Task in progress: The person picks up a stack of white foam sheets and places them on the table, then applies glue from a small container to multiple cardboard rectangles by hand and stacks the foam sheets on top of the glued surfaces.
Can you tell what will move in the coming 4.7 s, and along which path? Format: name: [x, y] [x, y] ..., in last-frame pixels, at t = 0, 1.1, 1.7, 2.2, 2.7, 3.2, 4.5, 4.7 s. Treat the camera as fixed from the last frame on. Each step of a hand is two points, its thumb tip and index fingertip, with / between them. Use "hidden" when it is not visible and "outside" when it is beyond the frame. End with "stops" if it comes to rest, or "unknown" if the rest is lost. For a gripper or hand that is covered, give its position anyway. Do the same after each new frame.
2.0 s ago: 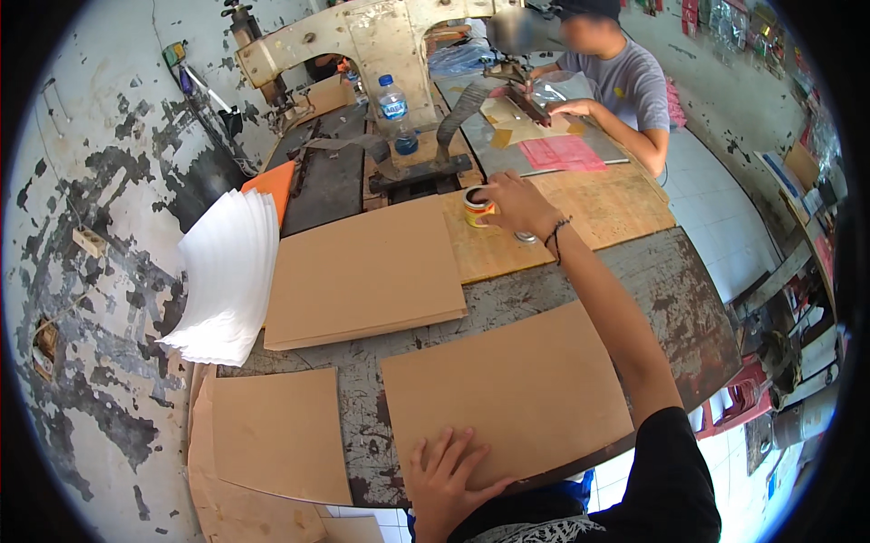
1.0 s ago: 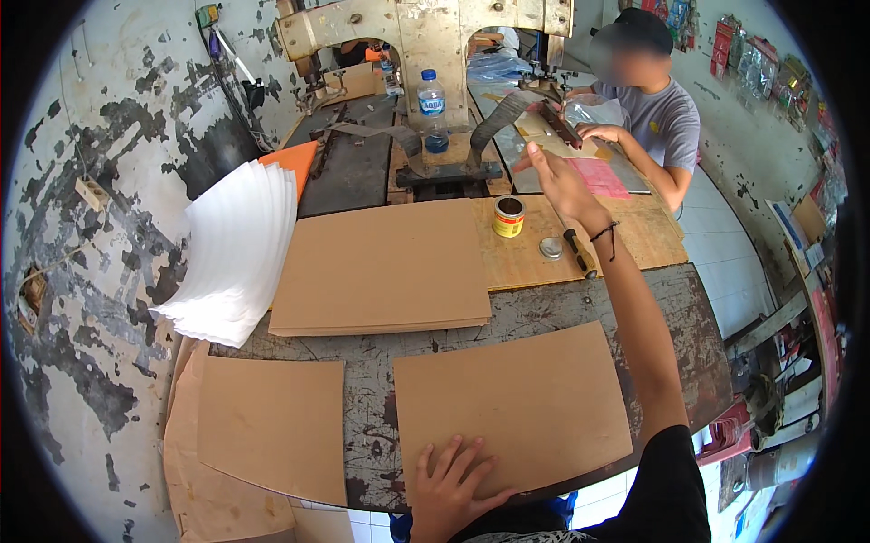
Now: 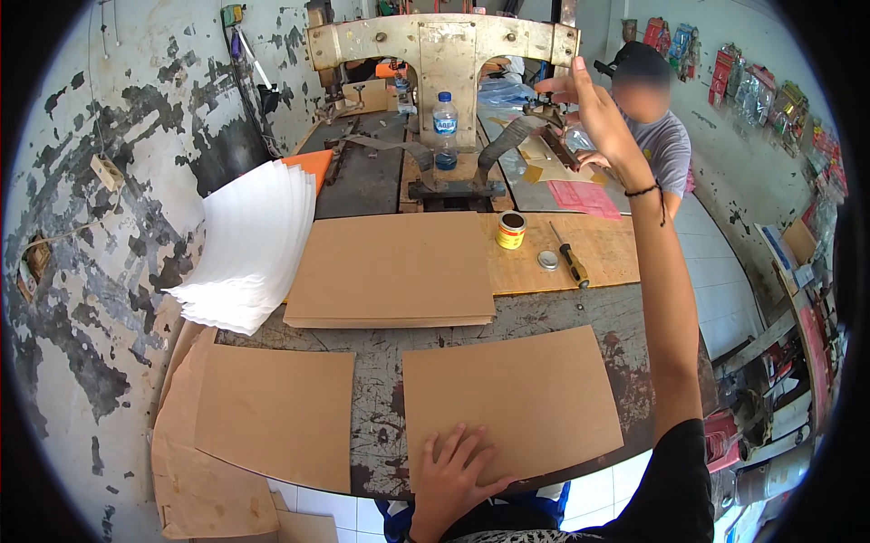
left hand: [511, 477]/[491, 453] [457, 464]/[444, 443] [447, 463]/[438, 447] [382, 537]/outside outside outside [461, 461]/[448, 459] [468, 466]/[450, 463]
right hand: [577, 61]/[540, 91] [471, 384]/[441, 367] [552, 416]/[520, 407] [543, 428]/[530, 414] [565, 428]/[550, 417] [622, 436]/[607, 434] [514, 242]/[516, 217] [507, 242]/[514, 222]

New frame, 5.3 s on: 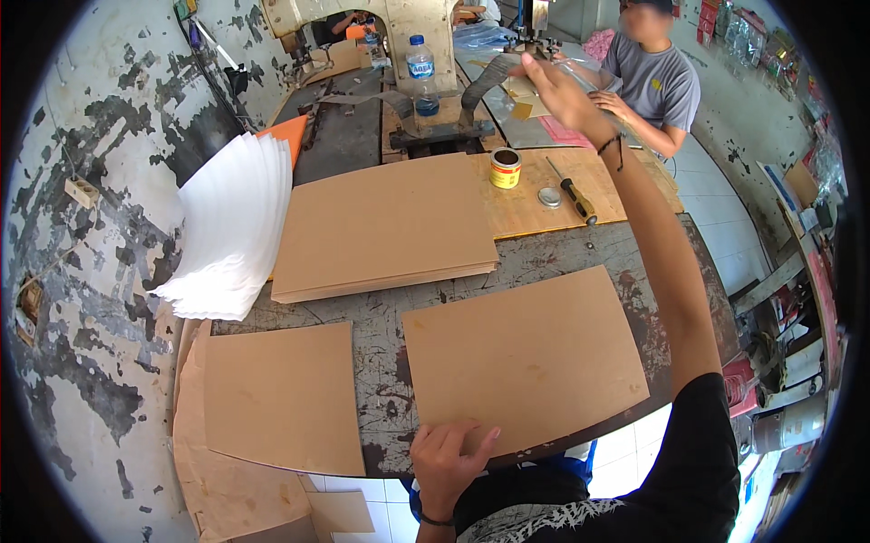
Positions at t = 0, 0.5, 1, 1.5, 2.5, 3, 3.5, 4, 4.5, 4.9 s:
white foam sheet: [220, 221] [220, 221] [220, 221] [220, 221] [220, 221] [220, 221] [220, 221] [219, 223] [168, 176] [374, 333]
left hand: [493, 431]/[471, 430] [482, 423]/[468, 425] [477, 419]/[467, 422] [474, 420]/[466, 423] [482, 421]/[476, 425] [481, 422]/[473, 425] [484, 420]/[477, 423] [229, 258]/[220, 243] [97, 215]/[103, 203] [148, 421]/[136, 366]
right hand: [525, 57]/[515, 74] [702, 18]/[610, 30] [671, 360]/[630, 353] [645, 392]/[635, 377] [583, 334]/[575, 316] [602, 329]/[596, 305] [517, 265]/[514, 257] [527, 352]/[531, 339] [646, 292]/[603, 314] [609, 322]/[609, 291]

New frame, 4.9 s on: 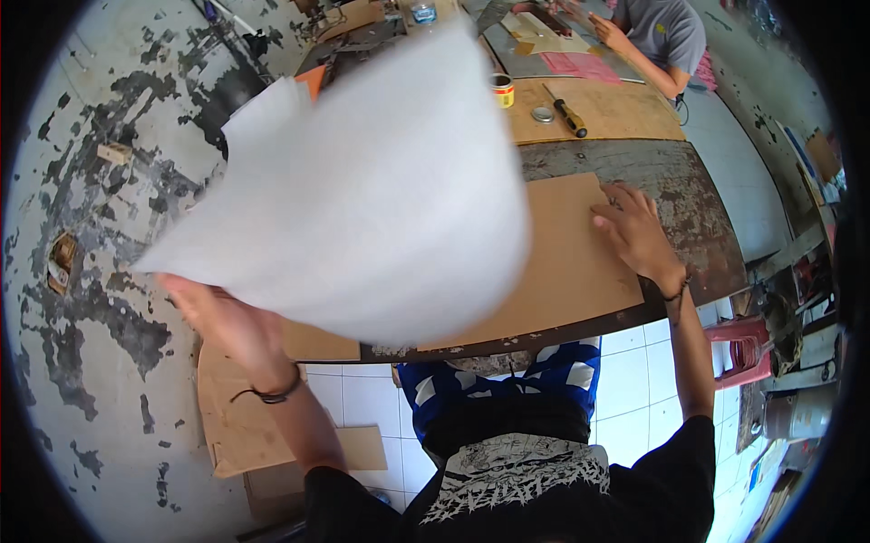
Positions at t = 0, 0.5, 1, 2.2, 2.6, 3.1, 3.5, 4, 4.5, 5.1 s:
white foam sheet: [370, 210] [519, 287] [518, 262] stops
left hand: [170, 270]/[168, 239] [397, 242]/[390, 225] [410, 225]/[408, 219] [463, 249]/[426, 204] [466, 253]/[447, 208] unknown
right hand: [599, 224]/[599, 197] [644, 224]/[625, 194] [597, 210]/[602, 185] [530, 233]/[525, 195] [559, 231]/[562, 189] [452, 339]/[451, 284] [580, 296]/[603, 240] [538, 231]/[548, 186] [562, 214]/[578, 172] [582, 189]/[590, 170]

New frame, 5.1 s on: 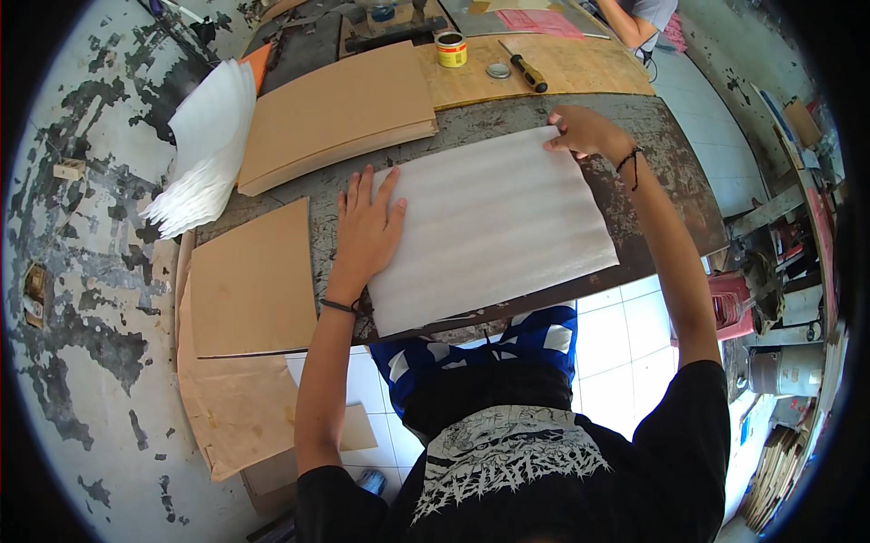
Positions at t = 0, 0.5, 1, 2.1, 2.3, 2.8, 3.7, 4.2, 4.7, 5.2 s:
brown cardboard rectangle: hidden hidden [475, 211] [435, 81] [440, 85] [435, 96] [452, 89] [435, 107] [259, 237] [244, 293]
white foam sheet: [487, 228] [487, 225] [475, 212] [456, 169] [458, 166] [449, 179] [467, 174] [454, 176] [286, 260] hidden
left hand: [400, 203]/[392, 169] [401, 202]/[393, 167] [363, 175]/[343, 158] [277, 180]/[275, 156] [280, 182]/[278, 159] [287, 186]/[283, 169] [271, 194]/[263, 176] [270, 201]/[263, 190] [152, 325]/[133, 310] [198, 354]/[192, 351]
right hand: [547, 145]/[555, 125] [547, 146]/[554, 129] [568, 123]/[560, 92] [565, 222]/[563, 197] [570, 220]/[566, 197] [570, 215]/[569, 193] [581, 121]/[590, 100] [567, 210]/[569, 190] [487, 166]/[484, 142] [298, 210]/[290, 212]

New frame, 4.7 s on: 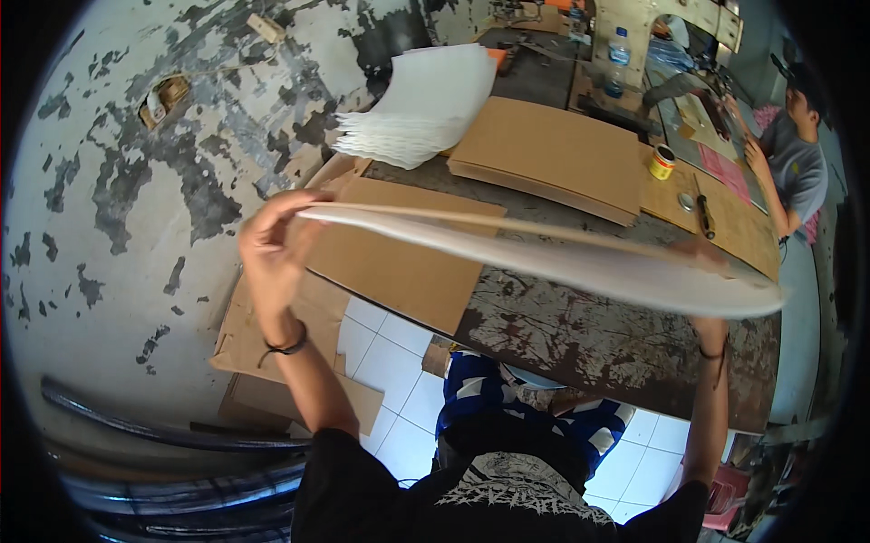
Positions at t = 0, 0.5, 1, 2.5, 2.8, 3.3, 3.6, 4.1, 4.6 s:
brown cardboard rectangle: [523, 228] [395, 247] [404, 251] [410, 243] stops
brown cardboard rectangle: [549, 147] [549, 147] [549, 147] [549, 147] [549, 151] [578, 150] [617, 303] [635, 323] [636, 329]
left hand: [320, 216]/[314, 190] [295, 263]/[292, 257] [299, 268]/[300, 260] [305, 243]/[293, 234] [444, 235]/[443, 210] [550, 267]/[551, 240] [467, 265]/[505, 247] [568, 378]/[578, 315] [571, 386]/[580, 340]
right hand: [661, 277]/[669, 259] [489, 213]/[481, 210] [513, 226]/[490, 220] [588, 219]/[590, 191] [610, 221]/[613, 193] [676, 224]/[674, 197] [713, 373]/[717, 356] [688, 398]/[704, 374] [676, 172]/[678, 165]

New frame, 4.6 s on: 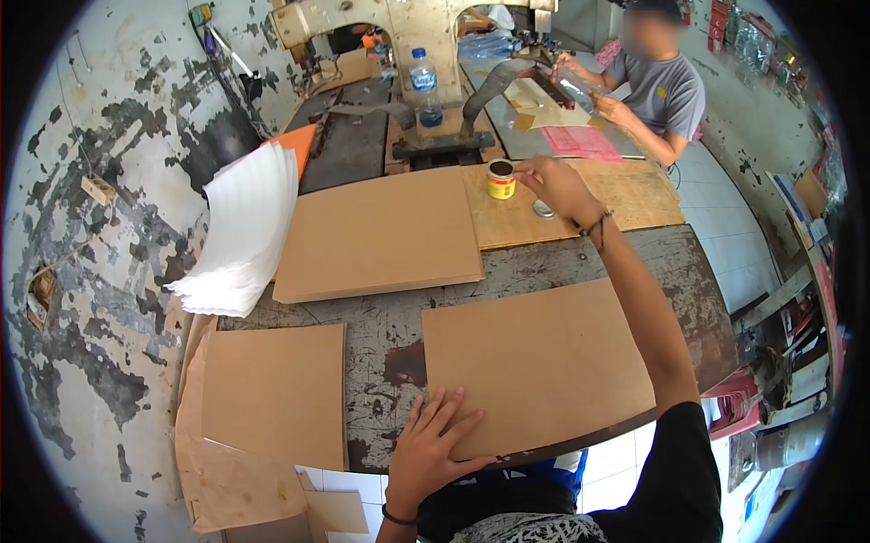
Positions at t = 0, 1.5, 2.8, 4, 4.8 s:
small yellow glue can: [500, 179] [500, 179] [498, 181] [516, 269] [516, 269]
right hand: [520, 184]/[520, 173] [512, 87]/[502, 116] [495, 182]/[500, 163] [479, 351]/[459, 329] [580, 376]/[551, 366]

